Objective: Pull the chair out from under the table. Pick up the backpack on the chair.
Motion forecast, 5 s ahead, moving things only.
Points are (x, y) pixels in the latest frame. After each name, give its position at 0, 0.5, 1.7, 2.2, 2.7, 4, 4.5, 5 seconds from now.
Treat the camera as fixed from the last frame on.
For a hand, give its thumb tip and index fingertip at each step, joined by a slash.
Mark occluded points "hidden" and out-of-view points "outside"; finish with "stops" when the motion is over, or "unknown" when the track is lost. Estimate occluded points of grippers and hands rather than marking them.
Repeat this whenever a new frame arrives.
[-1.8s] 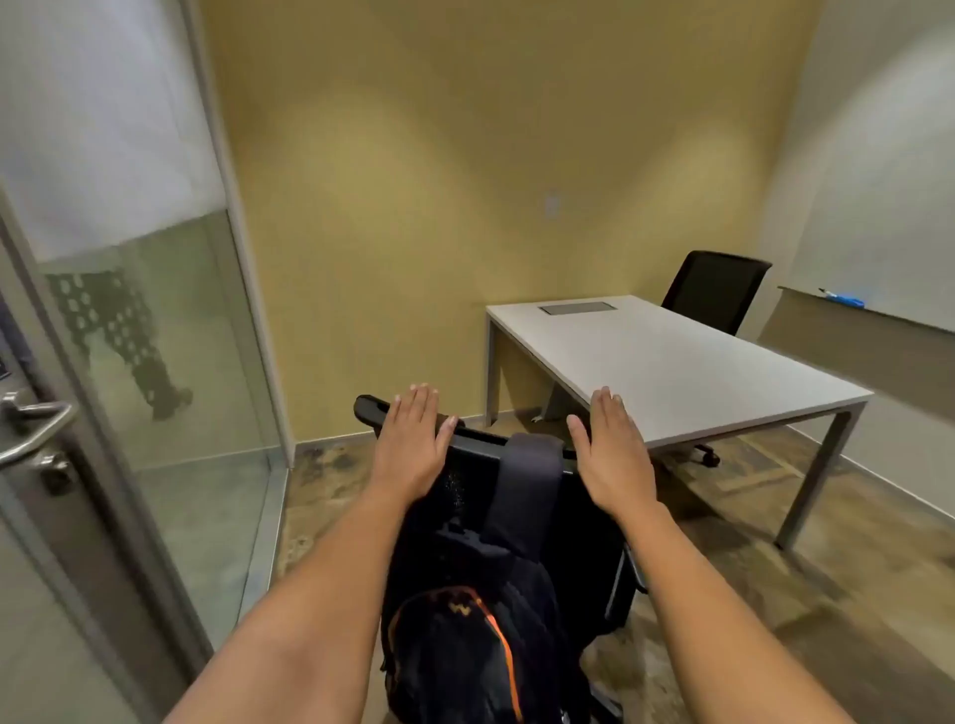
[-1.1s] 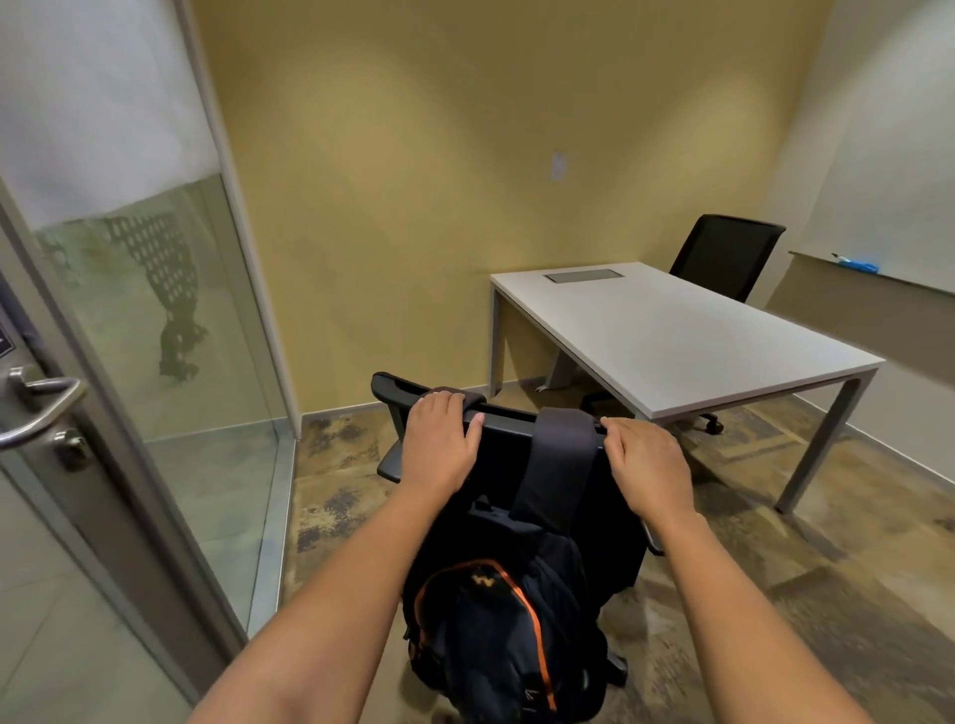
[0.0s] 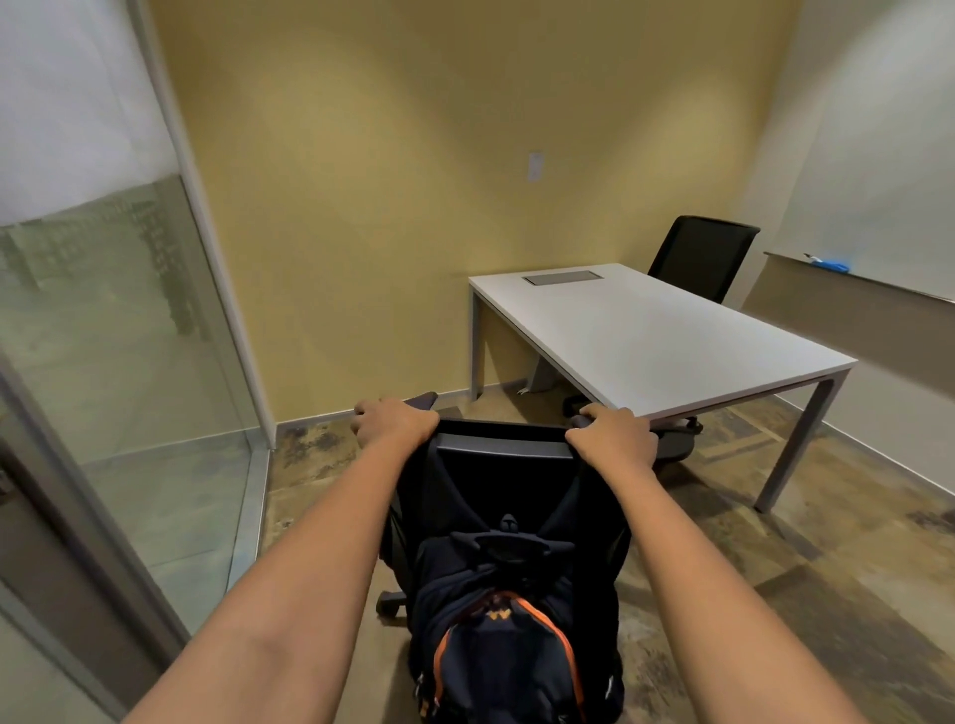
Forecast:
black backpack with orange trim: (507, 634) (525, 631) (552, 646) (515, 678) (548, 705) (217, 651) (185, 492) (233, 374)
left hand: (430, 417)/(386, 414) (417, 414)/(412, 409) (478, 423)/(434, 431) (482, 431)/(452, 442) (466, 516)/(452, 532) (148, 537)/(180, 510) (150, 366)/(146, 399) (174, 253)/(180, 284)
right hand: (574, 427)/(584, 408) (608, 420)/(592, 412) (736, 480)/(732, 470) (704, 499)/(697, 486) (605, 523)/(582, 500) (118, 317)/(164, 360) (168, 173)/(199, 217) (320, 240)/(328, 260)

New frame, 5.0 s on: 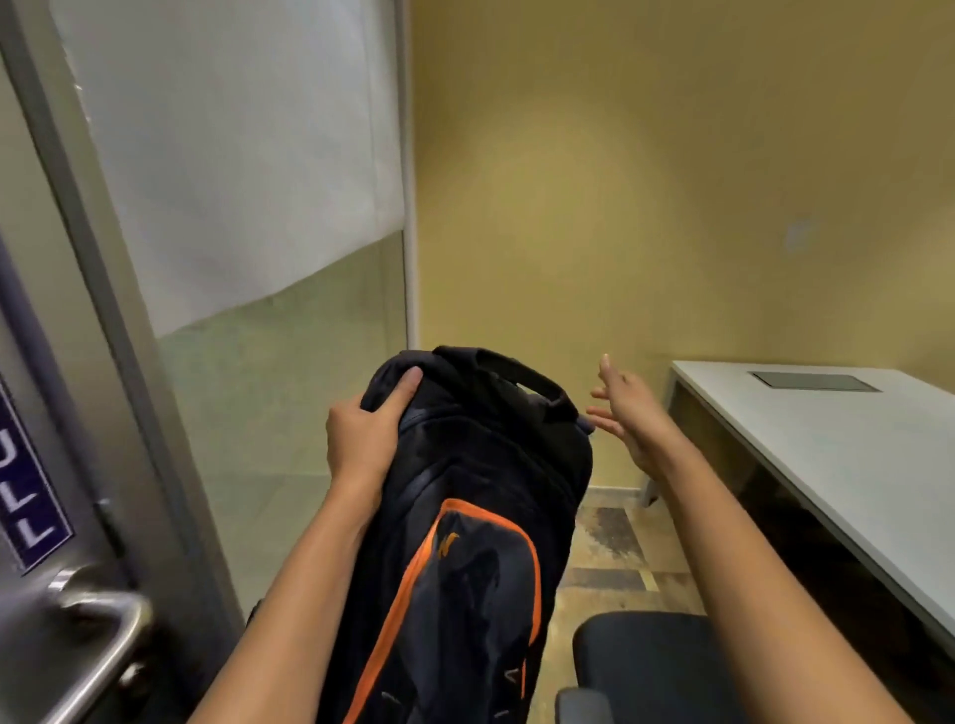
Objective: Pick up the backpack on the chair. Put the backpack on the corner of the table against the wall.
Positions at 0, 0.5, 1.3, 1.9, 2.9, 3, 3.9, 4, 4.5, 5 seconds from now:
black backpack with orange trim: (455, 567) (501, 442) (526, 349) (576, 316) (677, 294) (689, 292) (737, 278) (740, 278) (744, 300) (746, 297)
left hand: (418, 370)/(411, 407) (473, 308)/(464, 342) (503, 258)/(496, 284) (561, 240)/(550, 260) (671, 226)/(655, 244) (681, 223)/(667, 241) (721, 216)/(709, 235) (723, 218)/(712, 237) (723, 250)/(717, 259) (721, 256)/(712, 261)
right hand: (600, 356)/(590, 376) (571, 378)/(573, 367) (585, 294)/(586, 293) (631, 272)/(639, 276) (735, 250)/(746, 256) (746, 246)/(756, 252) (788, 230)/(795, 237) (790, 231)/(795, 239) (784, 260)/(796, 266) (792, 261)/(793, 270)

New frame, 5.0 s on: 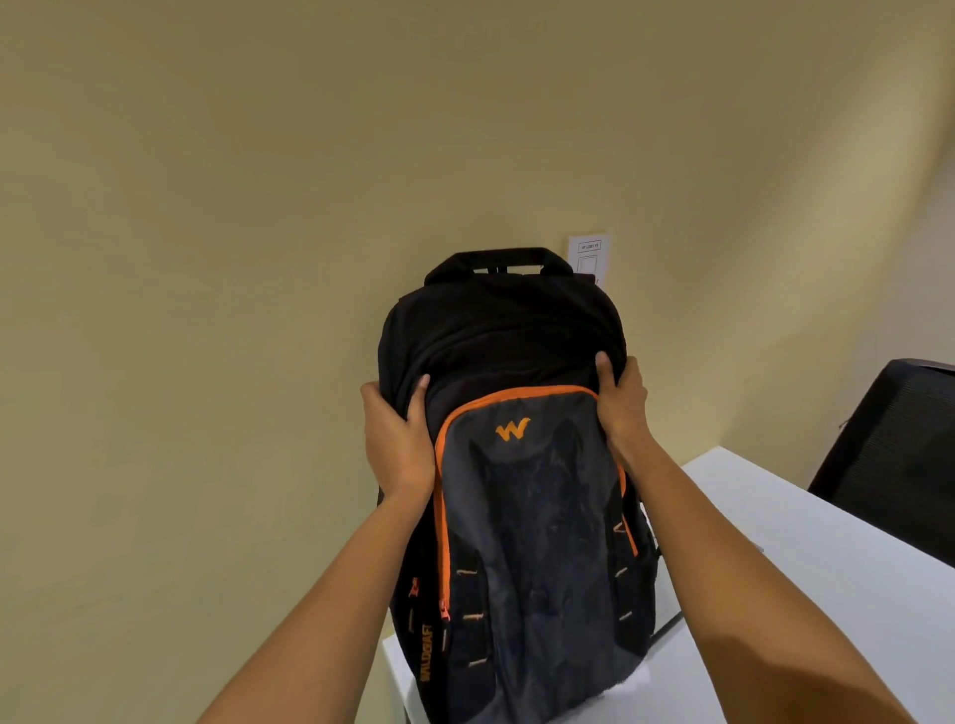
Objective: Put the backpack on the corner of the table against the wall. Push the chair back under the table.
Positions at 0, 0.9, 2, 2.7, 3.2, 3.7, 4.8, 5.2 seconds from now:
black backpack with orange trim: (522, 493) (533, 515) (521, 514) (534, 495) stops
left hand: (419, 375)/(398, 393) (432, 428)/(403, 380) (455, 591)/(439, 522) outside unknown
right hand: (602, 352)/(604, 368) (600, 407)/(635, 387) (592, 580)/(628, 534) outside unknown

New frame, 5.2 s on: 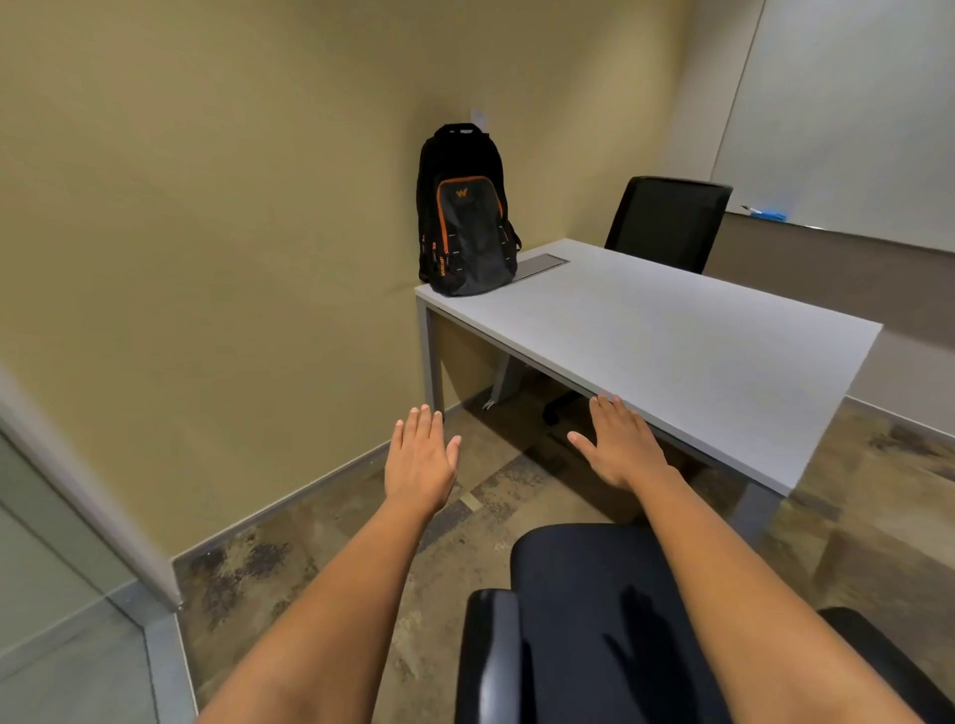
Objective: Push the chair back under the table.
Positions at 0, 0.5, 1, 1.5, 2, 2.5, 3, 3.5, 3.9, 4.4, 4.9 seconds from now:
black wheeled office chair: (604, 642) (604, 642) (604, 642) (604, 642) outside outside hidden outside outside outside outside
left hand: (454, 433)/(434, 404) (592, 501)/(553, 466) (657, 564)/(606, 515) (799, 705)/(711, 666) outside outside outside outside outside outside (623, 568)/(593, 614)
right hand: (574, 428)/(595, 391) (709, 485)/(718, 437) (805, 565)/(809, 503) outside/(918, 607) outside outside unknown

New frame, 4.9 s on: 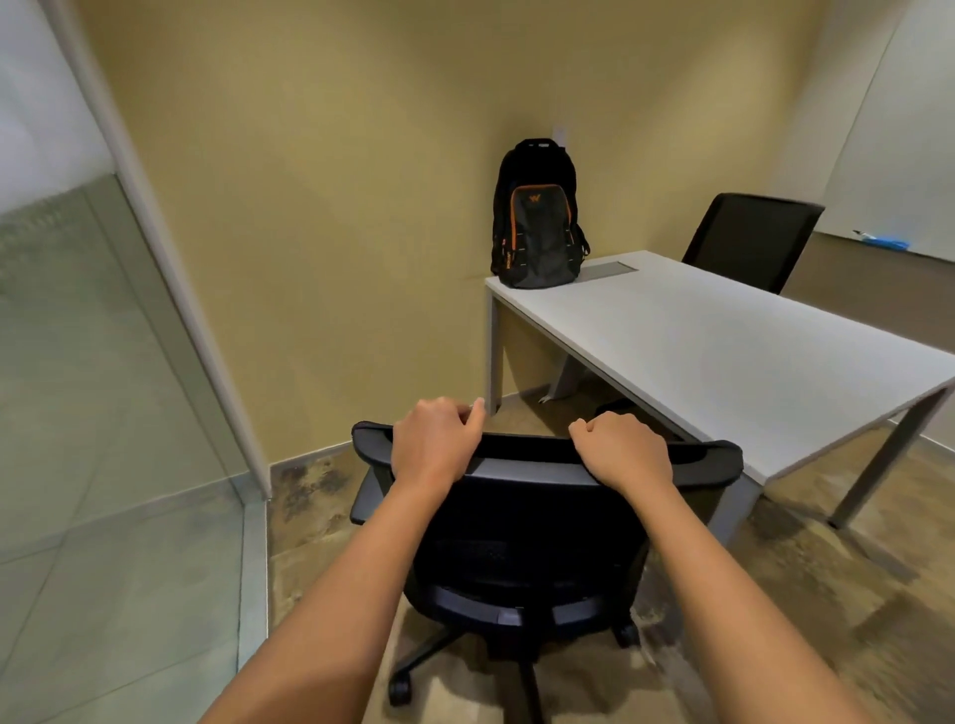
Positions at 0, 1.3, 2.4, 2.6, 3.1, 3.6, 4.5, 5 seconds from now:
black wheeled office chair: (530, 534) (509, 391) (501, 345) (507, 338) (516, 326) (515, 318) (515, 325) (514, 318)
left hand: (480, 394)/(468, 429) (477, 268)/(467, 291) (471, 232)/(466, 250) (479, 229)/(474, 245) (493, 220)/(488, 236) (493, 216)/(486, 232) (481, 229)/(483, 243) (467, 231)/(479, 231)
right hand: (584, 413)/(595, 452) (532, 292)/(533, 314) (509, 257)/(502, 274) (513, 252)/(504, 268) (523, 242)/(513, 256) (513, 229)/(503, 243) (508, 248)/(503, 257) (498, 244)/(509, 252)

